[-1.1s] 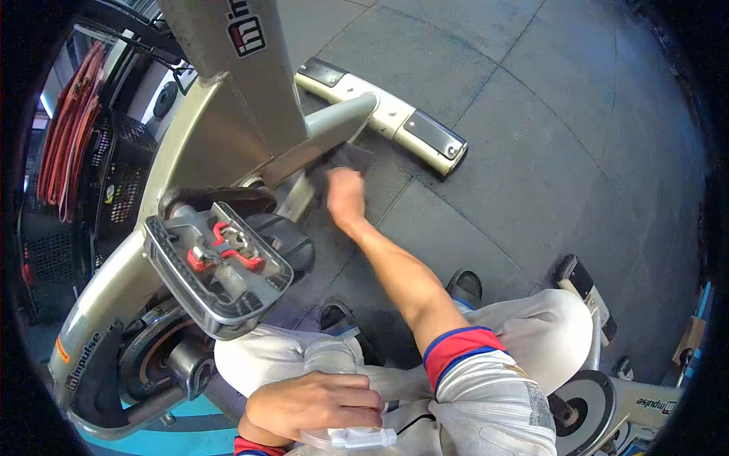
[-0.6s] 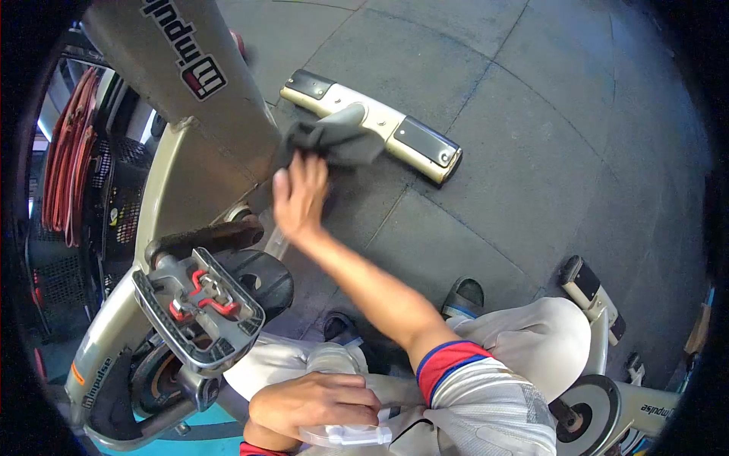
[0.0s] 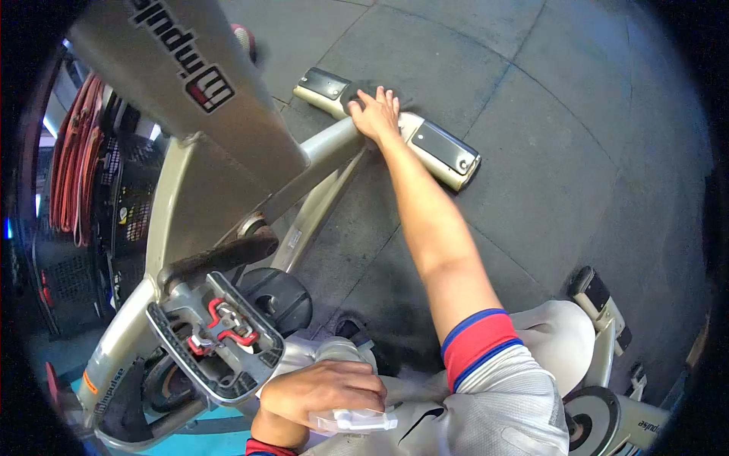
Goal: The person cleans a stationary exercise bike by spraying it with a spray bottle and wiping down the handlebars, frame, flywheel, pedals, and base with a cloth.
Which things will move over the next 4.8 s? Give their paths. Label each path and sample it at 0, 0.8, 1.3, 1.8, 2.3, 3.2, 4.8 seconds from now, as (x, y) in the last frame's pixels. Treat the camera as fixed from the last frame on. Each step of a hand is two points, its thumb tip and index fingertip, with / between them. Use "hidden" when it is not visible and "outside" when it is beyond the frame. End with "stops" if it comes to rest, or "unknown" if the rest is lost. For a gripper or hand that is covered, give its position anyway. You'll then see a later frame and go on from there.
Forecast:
dark gray cloth: (364, 93) (256, 121) (239, 61) (253, 85) (98, 29) (88, 47) hidden
clear spray bottle: (347, 417) (336, 446) (330, 455) (322, 452) (311, 450) (272, 410) outside
left hand: (353, 434)/(380, 411) outside/(374, 435) outside/(364, 453) outside/(358, 453) outside outside outside
right hand: (352, 102)/(359, 92) (256, 183)/(249, 154) (214, 144)/(211, 96) (236, 148)/(228, 97) (113, 113)/(75, 75) unknown

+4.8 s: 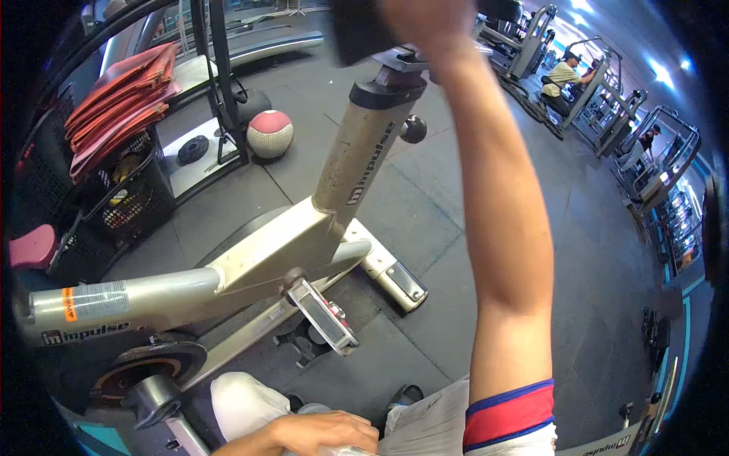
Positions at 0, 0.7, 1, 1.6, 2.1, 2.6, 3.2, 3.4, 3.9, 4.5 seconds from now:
dark gray cloth: (359, 28) (371, 25) (357, 140) (346, 244) (381, 246) (407, 262) (364, 256) (364, 247) (329, 223) hidden
clear spray bottle: (342, 451) (321, 447) (330, 446) (349, 445) (363, 432) (362, 442) (346, 443) (339, 446) (324, 454) outside
left hand: outside outside/(351, 455) unknown

